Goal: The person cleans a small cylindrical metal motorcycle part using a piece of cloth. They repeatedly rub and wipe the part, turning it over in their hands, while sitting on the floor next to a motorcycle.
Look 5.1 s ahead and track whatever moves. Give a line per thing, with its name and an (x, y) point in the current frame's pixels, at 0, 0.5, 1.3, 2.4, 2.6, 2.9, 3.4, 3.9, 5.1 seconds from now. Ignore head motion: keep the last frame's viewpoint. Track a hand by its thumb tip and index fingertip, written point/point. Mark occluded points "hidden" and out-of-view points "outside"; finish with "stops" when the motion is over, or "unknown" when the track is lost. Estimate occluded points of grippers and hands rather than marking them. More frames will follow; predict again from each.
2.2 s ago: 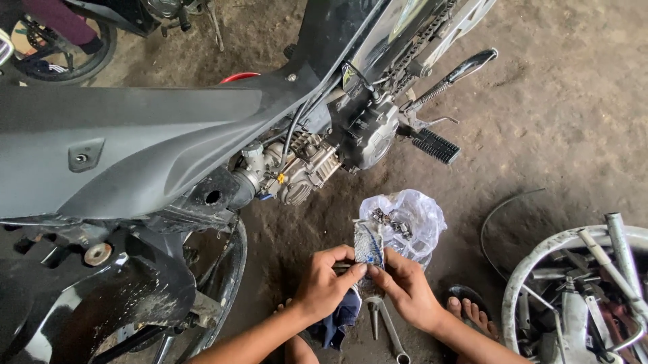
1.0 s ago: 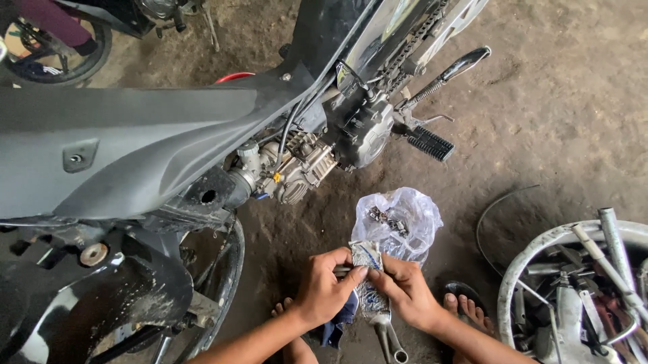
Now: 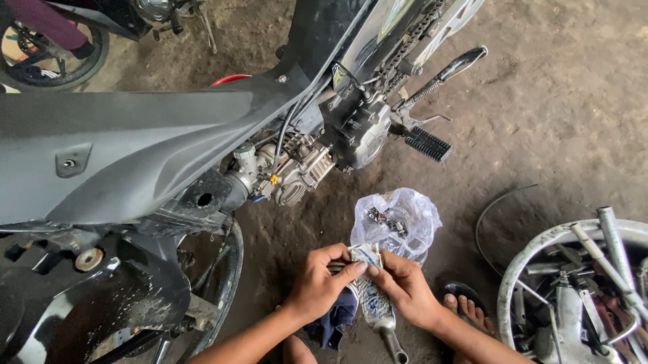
crumpled silver squeeze tube with blue print: (374, 287) (378, 295) (381, 305) (393, 315) (393, 319) (393, 315) (396, 318) (400, 320) (394, 317)
left hand: (365, 264)/(359, 273) (365, 268)/(361, 274) (365, 271)/(365, 273) (368, 278)/(370, 281) (367, 278)/(367, 278) (359, 280)/(362, 274) (361, 283)/(366, 279) stops
right hand: (371, 269)/(376, 281) (374, 272)/(386, 287) (370, 276)/(387, 294) (374, 283)/(391, 298) (370, 288)/(395, 299) (371, 285)/(375, 289) (371, 287)/(379, 296) (373, 290)/(383, 298) (373, 284)/(374, 293)

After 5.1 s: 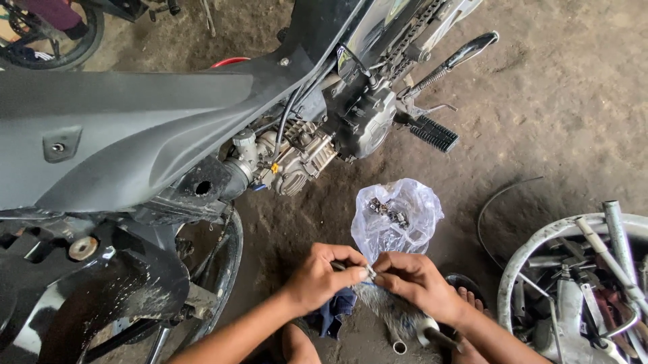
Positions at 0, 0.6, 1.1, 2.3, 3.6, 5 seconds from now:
crumpled silver squeeze tube with blue print: (399, 313) (389, 248) (390, 258) stops
small round metal cap: (340, 266) (335, 256) (342, 260) (362, 258) (372, 255) (370, 259)
left hand: (365, 273)/(370, 272) (352, 250)/(354, 241) (356, 250)/(358, 245) (354, 233)/(389, 229) (361, 249)/(373, 245) (362, 248)/(376, 269)
right hand: (375, 278)/(376, 286) (385, 264)/(367, 247) (388, 265)/(364, 250) (363, 276)/(378, 227) (397, 270)/(384, 246) (402, 286)/(380, 262)

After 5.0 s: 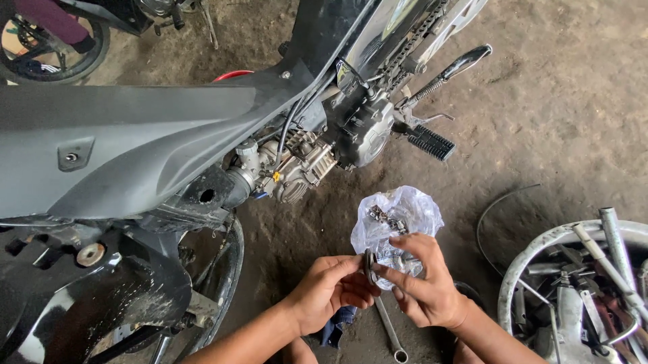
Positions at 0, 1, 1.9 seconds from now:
left hand: (361, 256)/(376, 277) (359, 273)/(369, 247) (356, 277)/(365, 255)
right hand: (401, 293)/(379, 269) (407, 285)/(376, 257) (410, 303)/(383, 279)

